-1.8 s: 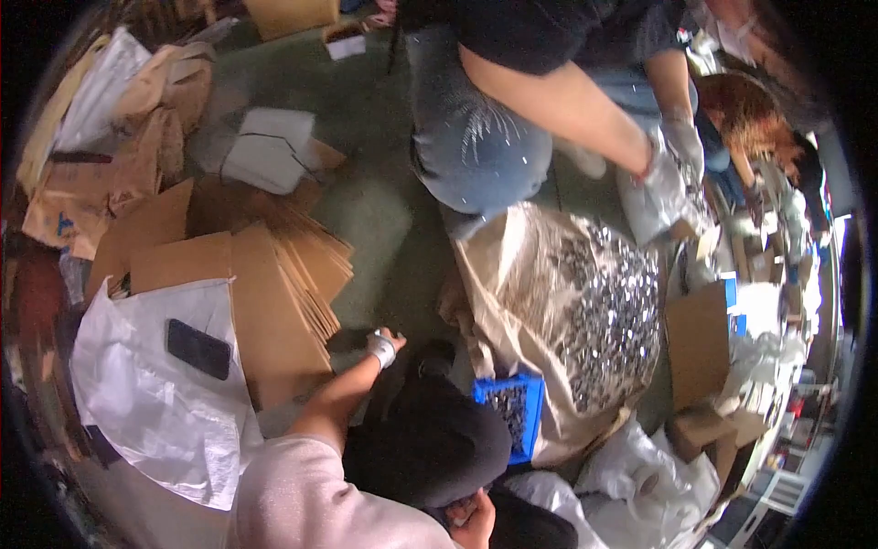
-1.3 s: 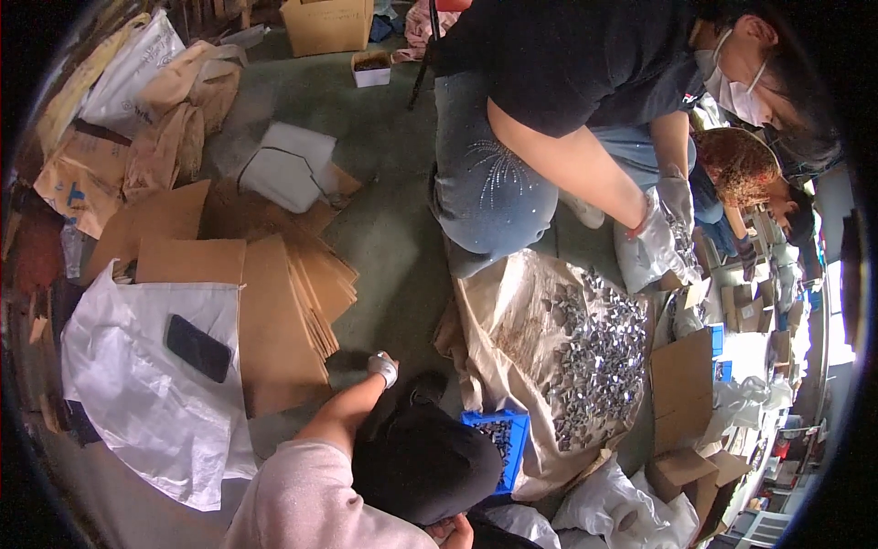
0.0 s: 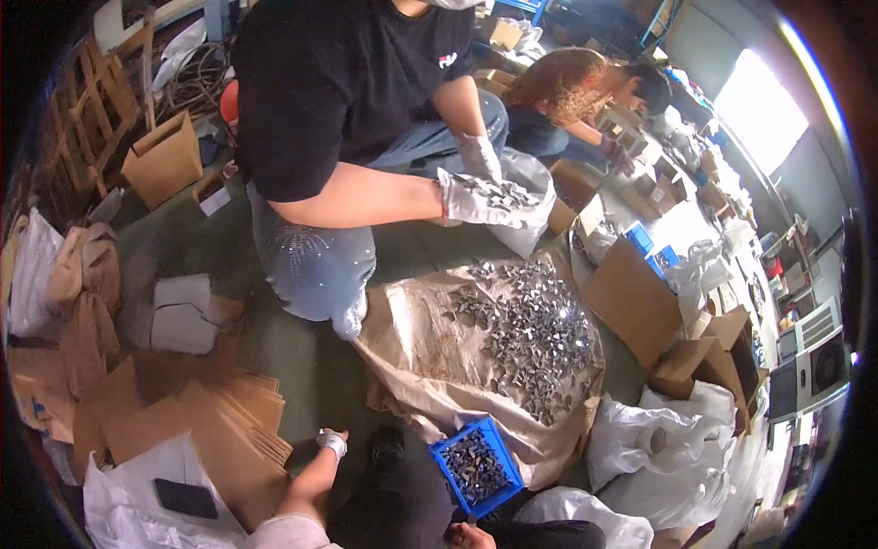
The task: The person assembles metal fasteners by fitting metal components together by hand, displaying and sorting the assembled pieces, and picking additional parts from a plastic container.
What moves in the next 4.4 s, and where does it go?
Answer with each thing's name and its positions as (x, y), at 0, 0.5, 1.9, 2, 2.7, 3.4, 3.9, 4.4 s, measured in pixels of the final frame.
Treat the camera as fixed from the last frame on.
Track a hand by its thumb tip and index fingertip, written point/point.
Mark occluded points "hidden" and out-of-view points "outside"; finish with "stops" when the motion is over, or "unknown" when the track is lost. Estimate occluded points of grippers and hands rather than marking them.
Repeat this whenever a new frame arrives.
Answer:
flat metal blade tool: hidden (479, 525) (467, 513) (460, 516) (460, 508) (478, 514) (468, 516) (490, 536)
small curved metal piece: hidden hidden hidden hidden hidden hidden (318, 375) (458, 530)
left hand: (355, 427)/(334, 428) (343, 421)/(338, 425) (337, 432)/(329, 436) (337, 420)/(332, 425) (336, 423)/(325, 425) (327, 451)/(331, 446) (313, 368)/(323, 384) (456, 522)/(453, 537)

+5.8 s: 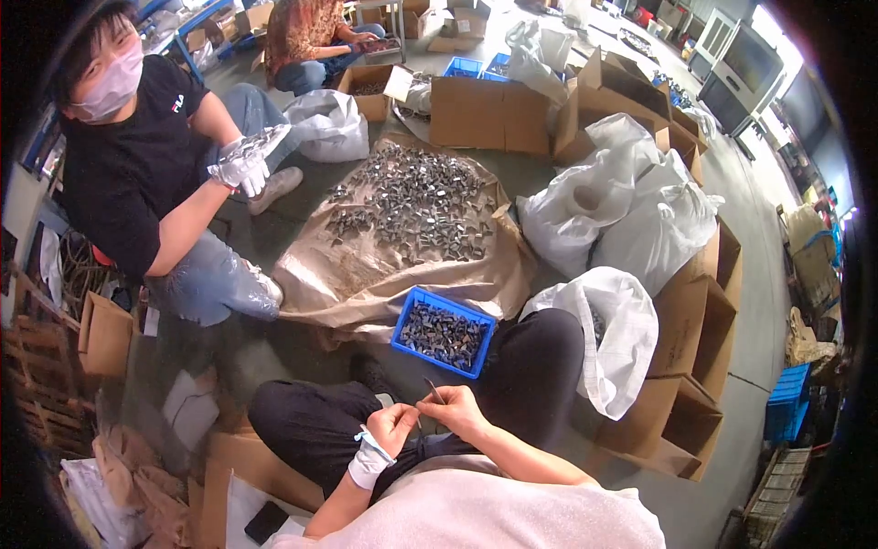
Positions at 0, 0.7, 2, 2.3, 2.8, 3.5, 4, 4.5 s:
flat metal blade tool: (434, 391) (421, 412) (438, 394) (435, 395) (438, 393) (440, 405) (441, 382) (429, 401)
right hand: (420, 408)/(423, 411) (426, 413)/(425, 413) (430, 410)/(428, 412) (428, 409)/(429, 414) (430, 411)/(427, 412) (426, 414)/(429, 420) (438, 388)/(428, 396) (438, 400)/(428, 398)

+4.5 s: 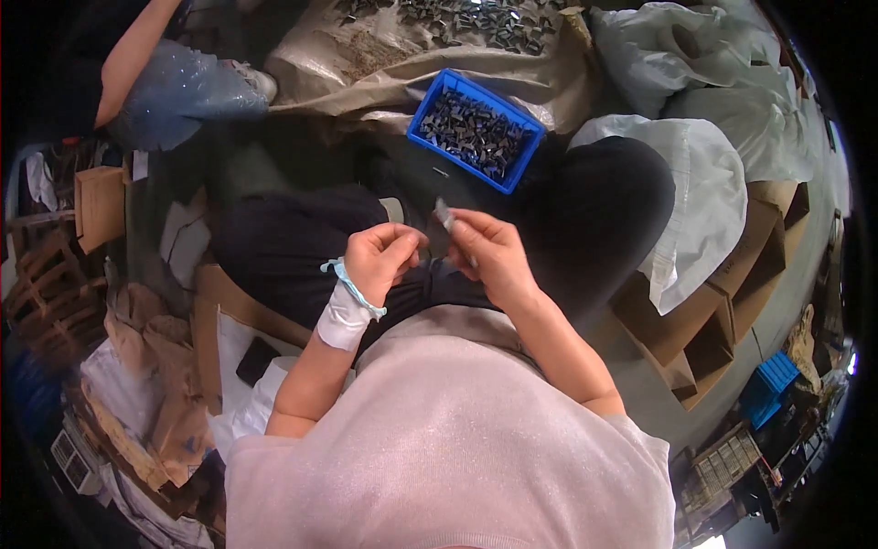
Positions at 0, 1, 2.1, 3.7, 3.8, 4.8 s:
flat metal blade tool: (446, 218) (520, 154) (575, 196) (448, 178) stops
left hand: (410, 234)/(421, 241) (472, 206)/(466, 218) (662, 87)/(673, 68) (423, 168)/(442, 179) stops
right hand: (460, 220)/(446, 213) (509, 157)/(503, 154) (560, 200)/(566, 176) (431, 188)/(438, 195) (431, 187)/(437, 195) (438, 180)/(440, 187)

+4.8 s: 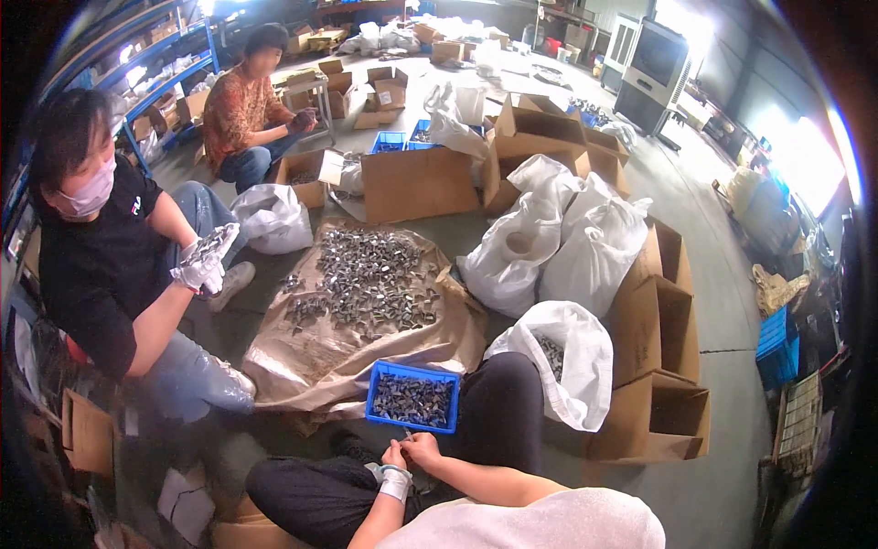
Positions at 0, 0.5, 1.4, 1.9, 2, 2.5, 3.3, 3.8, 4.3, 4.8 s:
flat metal blade tool: (409, 435) (412, 432) (414, 433) (417, 431) (418, 431) (422, 429) (416, 434) (411, 437) (414, 450) (402, 455)
small curved metal piece: hidden hidden hidden hidden hidden hidden hidden (402, 449) (402, 463) (373, 459)
left hand: (391, 438)/(404, 441) (398, 439)/(405, 439) (401, 441)/(406, 446) (408, 441)/(413, 443) (413, 439)/(419, 442) (418, 438)/(421, 438) (414, 442)/(414, 438) (406, 455)/(409, 456) (409, 468)/(412, 471) (376, 465)/(378, 459)
right hand: (400, 442)/(404, 447) (404, 438)/(406, 443) (406, 438)/(408, 442) (410, 434)/(412, 435) (414, 434)/(415, 435) (414, 432)/(416, 434) (407, 437)/(409, 439) (404, 447)/(400, 450) (405, 460)/(402, 462) (403, 443)/(396, 447)

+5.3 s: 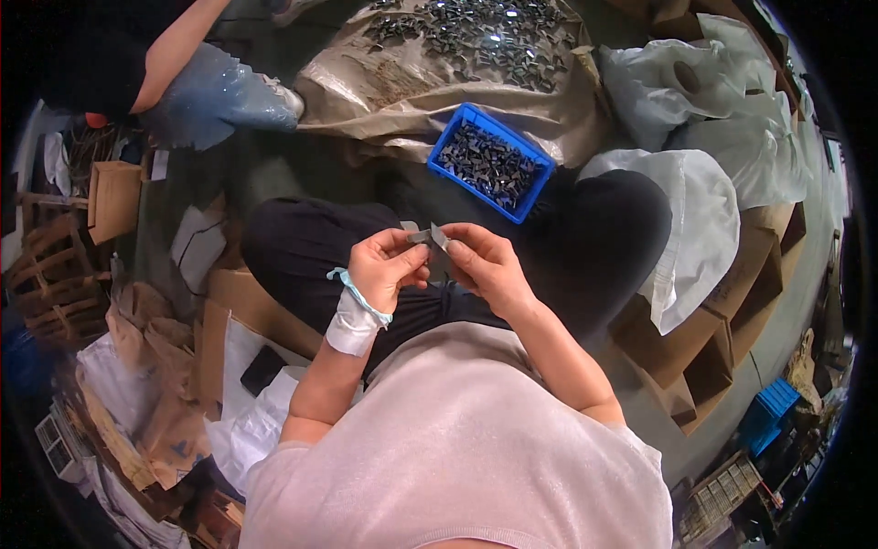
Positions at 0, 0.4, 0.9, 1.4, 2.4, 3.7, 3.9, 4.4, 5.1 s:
flat metal blade tool: (439, 237) (433, 253) (430, 257) (425, 264) (428, 266) (431, 262) (423, 267) (456, 259) (425, 271)
small curved metal piece: (420, 237) (419, 248) (418, 254) (418, 255) (419, 258) (418, 263) stops
left hand: (421, 245)/(422, 236) (429, 255)/(428, 252) (424, 261)/(423, 255) (424, 261)/(422, 257) (427, 266)/(424, 260) (426, 269)/(423, 262) (422, 266)/(419, 259) (419, 270)/(419, 262) (424, 274)/(421, 268)
right hand: (453, 240)/(439, 236) (441, 257)/(429, 240) (441, 260)/(426, 249) (436, 265)/(422, 246) (437, 266)/(423, 252) (435, 262)/(421, 248) (430, 268)/(418, 251) (463, 242)/(451, 245) (432, 266)/(438, 292)

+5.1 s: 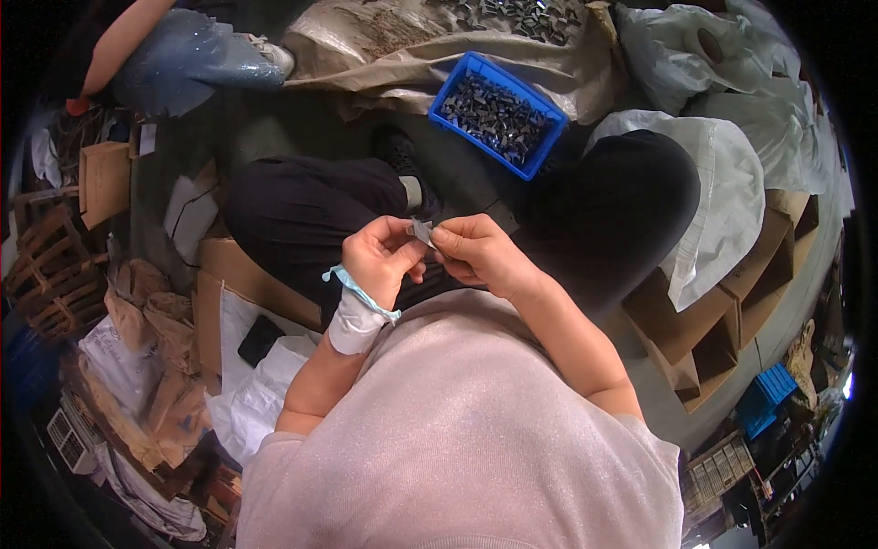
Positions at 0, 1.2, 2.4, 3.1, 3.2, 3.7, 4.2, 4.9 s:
flat metal blade tool: (425, 235) (466, 208) (439, 196) (444, 228) (438, 232) (454, 199) (464, 192) (478, 185)
small curved metal piece: (414, 228) (431, 225) hidden (425, 226) (423, 225) (424, 209) hidden hidden
left hand: (424, 237)/(421, 231) (428, 232)/(425, 218) (414, 216)/(414, 209) (429, 235)/(428, 221) (430, 233)/(426, 221) (422, 219)/(424, 202) (736, 228)/(773, 208) (445, 185)/(440, 177)
right hand: (433, 229)/(440, 257) (449, 226)/(441, 224) (436, 210)/(433, 223) (454, 217)/(433, 214) (448, 223)/(427, 213) (463, 196)/(446, 194) (457, 188)/(450, 201) (474, 186)/(481, 158)

